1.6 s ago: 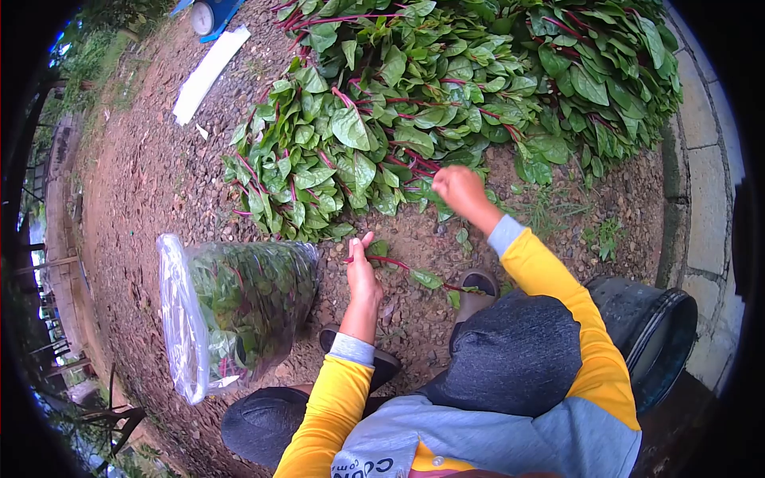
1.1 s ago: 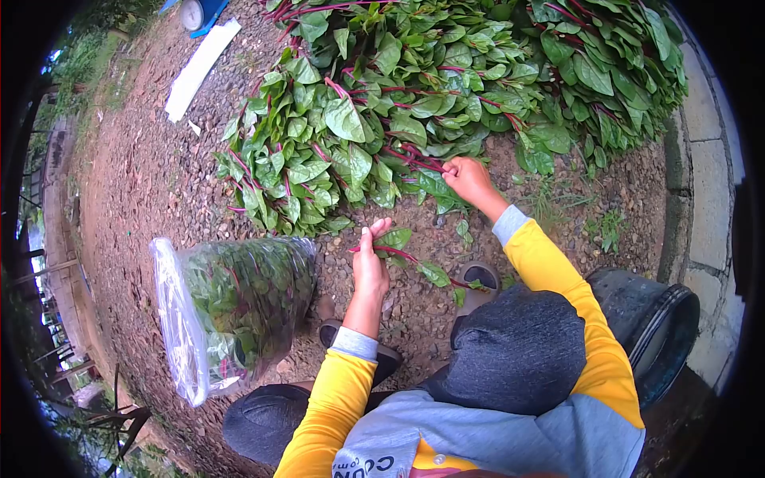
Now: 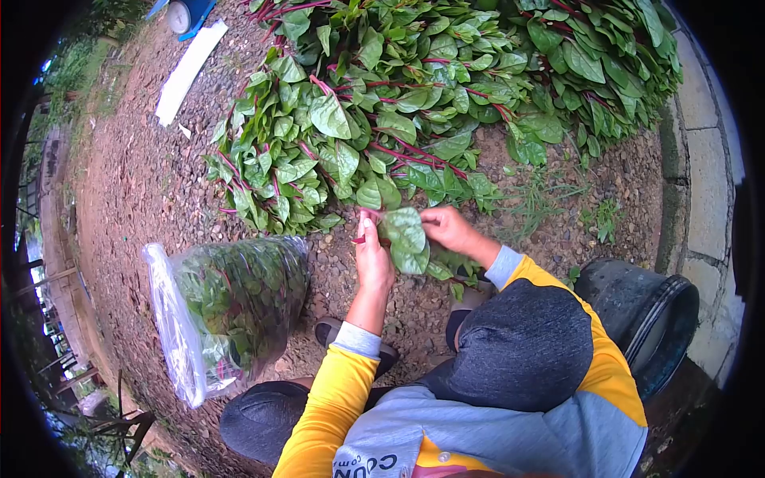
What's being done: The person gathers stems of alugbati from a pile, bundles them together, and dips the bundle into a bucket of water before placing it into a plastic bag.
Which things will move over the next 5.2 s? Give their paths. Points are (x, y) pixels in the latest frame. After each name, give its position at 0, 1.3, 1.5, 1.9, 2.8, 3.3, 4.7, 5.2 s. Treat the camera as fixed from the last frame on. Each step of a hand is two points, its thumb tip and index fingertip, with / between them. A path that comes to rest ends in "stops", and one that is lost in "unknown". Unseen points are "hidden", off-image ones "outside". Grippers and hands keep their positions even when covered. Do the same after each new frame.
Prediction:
left hand: (365, 220)/(366, 206) (373, 225)/(382, 215) (371, 227)/(375, 215) (373, 219)/(373, 207) (373, 221)/(375, 219) (374, 219)/(373, 207) (366, 224)/(362, 215) (366, 223)/(368, 217)
right hand: (418, 226)/(410, 221) (409, 152)/(415, 144) (411, 149)/(418, 143) (429, 167)/(433, 158) (402, 226)/(404, 215) (396, 227)/(396, 219) (396, 242)/(391, 237) (423, 195)/(423, 191)

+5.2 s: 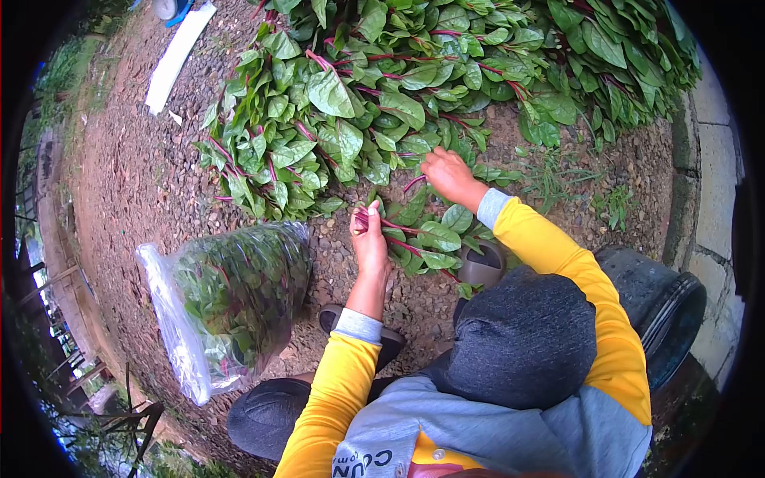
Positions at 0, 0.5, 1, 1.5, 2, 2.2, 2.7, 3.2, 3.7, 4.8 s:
leafy alugbati stem: hidden hidden hidden (416, 129) (436, 139) (452, 161) (457, 164) (450, 162) (442, 188) hidden
right hand: (431, 176)/(431, 172) (435, 176)/(436, 170) (402, 217)/(407, 209) (425, 145)/(429, 137) (451, 146)/(455, 141) (470, 172)/(471, 165) (453, 142)/(455, 136) (442, 164)/(443, 156) (424, 192)/(428, 184) (376, 100)/(368, 58)

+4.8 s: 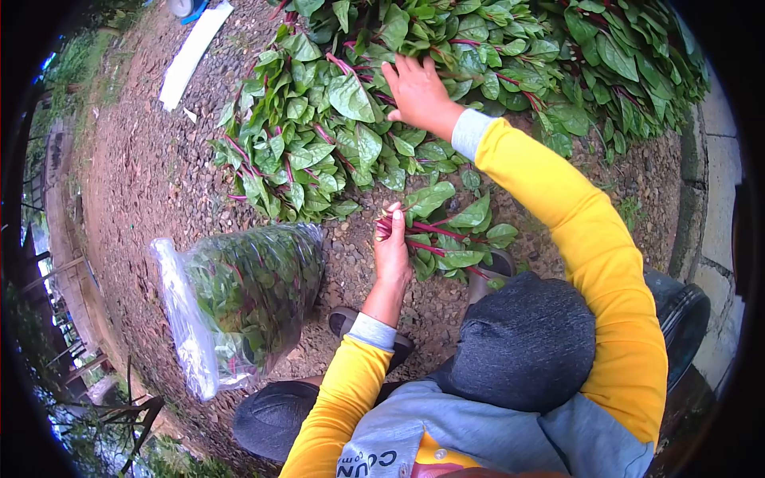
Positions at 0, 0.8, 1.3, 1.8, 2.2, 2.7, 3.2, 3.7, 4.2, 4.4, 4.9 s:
bunch of red-stemmed alugbati: (440, 233) (440, 236) (447, 238) (447, 238) (445, 239) (447, 244) (453, 236) (453, 236) (457, 236) (454, 240) (455, 242)
leafy alugbati stem: hidden (438, 115) (481, 178) (481, 171) (467, 186) (447, 223) hidden hidden hidden hidden hidden
leafy alugbati stem: hidden (444, 64) (481, 118) (481, 118) (481, 118) (481, 118) (478, 117) (496, 118) (510, 155) (471, 191) (459, 218)
left hand: (396, 212)/(398, 203) (390, 214)/(396, 208) (400, 211)/(405, 208) (404, 214)/(403, 208) (406, 211)/(405, 207) (409, 213)/(409, 207) (408, 213)/(408, 211) (407, 213)/(406, 210) (412, 212)/(411, 211) (412, 213)/(412, 211) (415, 216)/(405, 207)
right hand: (396, 106)/(390, 64) (457, 105)/(444, 96) (485, 159)/(487, 146) (452, 164)/(451, 159) (442, 191)/(447, 183) (429, 231)/(430, 223) (453, 113)/(452, 107) (489, 105)/(486, 98) (494, 157)/(495, 149) (448, 201)/(451, 191) (426, 234)/(428, 223)

